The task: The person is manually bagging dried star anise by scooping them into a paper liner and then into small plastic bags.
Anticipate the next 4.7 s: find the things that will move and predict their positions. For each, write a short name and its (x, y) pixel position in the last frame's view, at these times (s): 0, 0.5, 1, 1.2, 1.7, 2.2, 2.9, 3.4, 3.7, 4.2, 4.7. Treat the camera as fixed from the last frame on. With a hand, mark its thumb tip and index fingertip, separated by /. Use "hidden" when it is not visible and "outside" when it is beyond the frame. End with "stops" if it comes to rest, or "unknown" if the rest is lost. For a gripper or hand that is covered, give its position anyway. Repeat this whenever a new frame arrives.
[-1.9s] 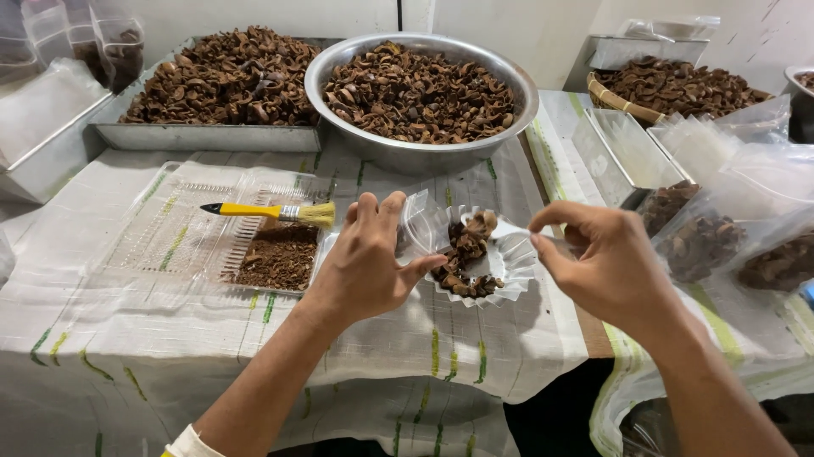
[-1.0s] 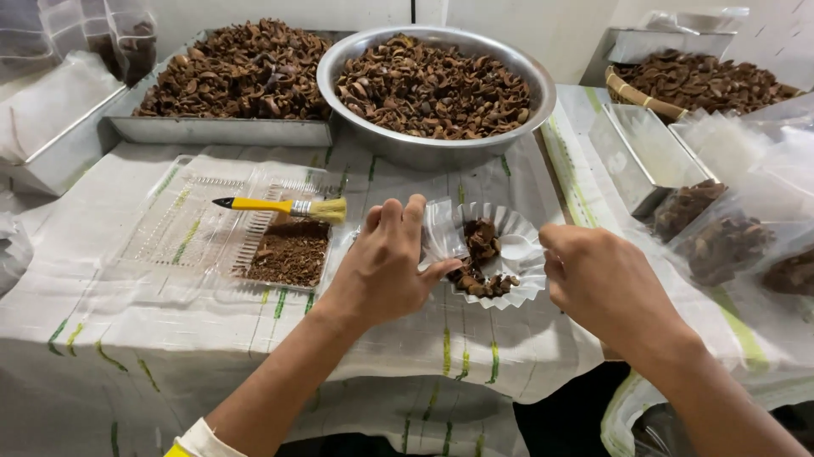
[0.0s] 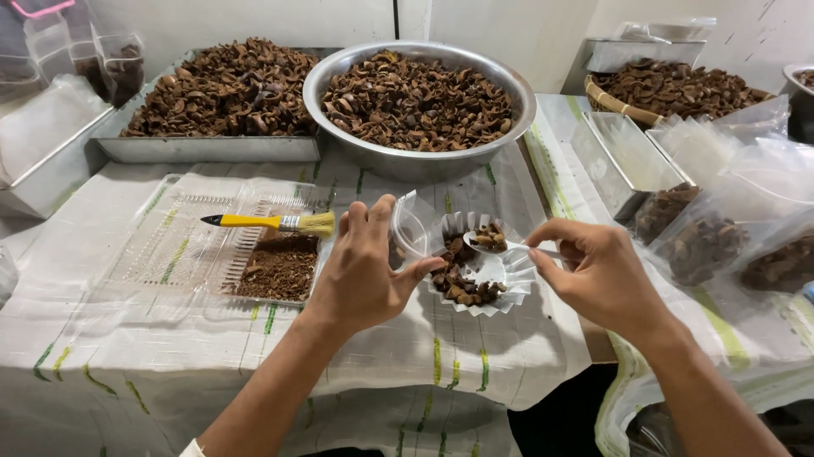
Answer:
white plastic spoon: (507, 245) (416, 225) (409, 220) (505, 195) (506, 230) (524, 252) (481, 264) (476, 262) (479, 266) (480, 263) (482, 272)
small clear zip pouch of star anise: (407, 236) (402, 239) (404, 238) (420, 237) (424, 233) (412, 240) (418, 246) stops
left hand: (439, 265)/(394, 199) (439, 266)/(393, 203) (438, 264)/(392, 202) (447, 268)/(408, 213) (443, 265)/(408, 227) (434, 278)/(399, 223) (437, 284)/(404, 217) (432, 281)/(402, 218) stops
right hand: (534, 262)/(528, 258) (455, 236)/(442, 239) (458, 227)/(448, 228) (543, 192)/(540, 204) (554, 242)/(526, 229) (554, 255)/(542, 254) (506, 272)/(471, 249) (503, 272)/(472, 257) (504, 273)/(475, 258) (502, 272)/(475, 260) (504, 281)/(479, 264)

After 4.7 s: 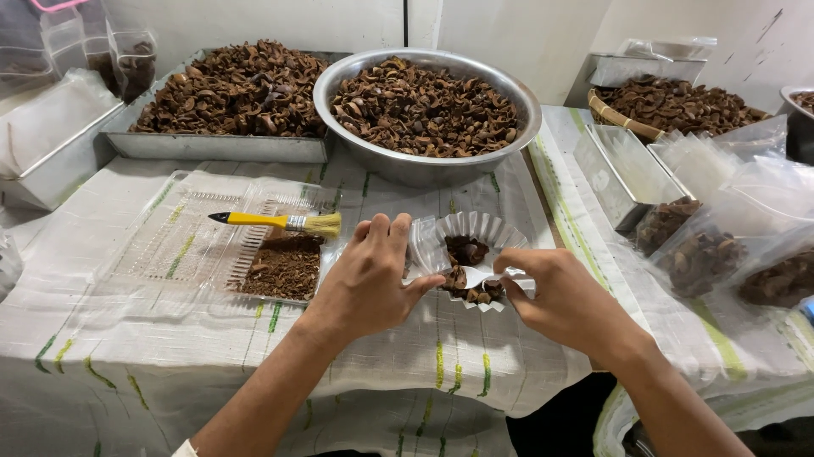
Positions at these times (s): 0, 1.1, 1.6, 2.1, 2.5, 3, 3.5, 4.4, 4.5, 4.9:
white plastic spoon: (487, 277) (487, 276) (492, 277) (491, 281) (494, 279) (494, 238) (429, 207) (528, 265) (524, 272) (497, 296)
small clear zip pouch of star anise: (422, 250) (422, 248) (424, 249) (425, 251) (427, 249) (417, 247) (393, 246) (461, 241) (462, 240) (452, 235)
left hand: (437, 279)/(409, 217) (439, 279)/(407, 218) (439, 280)/(408, 219) (443, 281)/(411, 221) (446, 280)/(413, 220) (436, 277)/(401, 216) (431, 273)/(384, 208) (415, 250)/(426, 260) (408, 255)/(409, 270) (419, 271)/(427, 270)
right hand: (509, 287)/(484, 269) (510, 284)/(487, 275) (509, 287)/(490, 277) (503, 289)/(489, 285) (502, 288)/(488, 285) (519, 247)/(504, 238) (464, 207)/(461, 211) (461, 279)/(445, 258) (468, 279)/(452, 264) (472, 281)/(452, 280)

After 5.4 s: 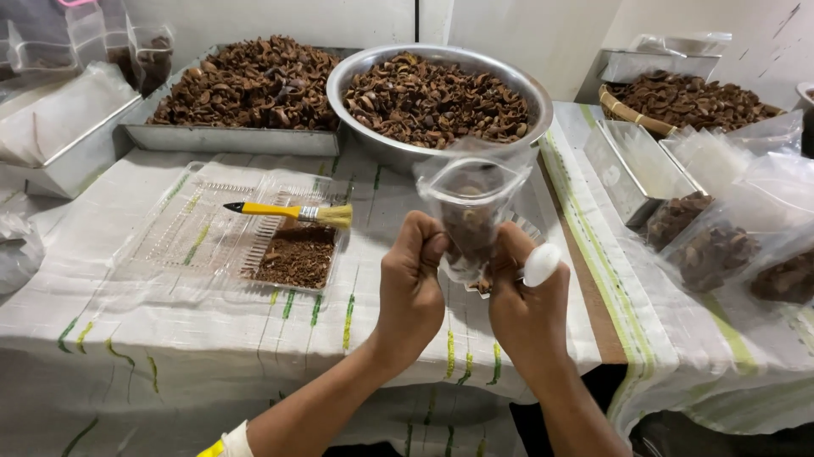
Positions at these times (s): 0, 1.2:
white plastic spoon: (539, 267) (614, 266)
small clear zip pouch of star anise: (471, 213) (492, 238)
left hand: (435, 238)/(440, 256) (452, 225)/(450, 247)
right hand: (499, 256)/(481, 262) (538, 249)/(527, 256)

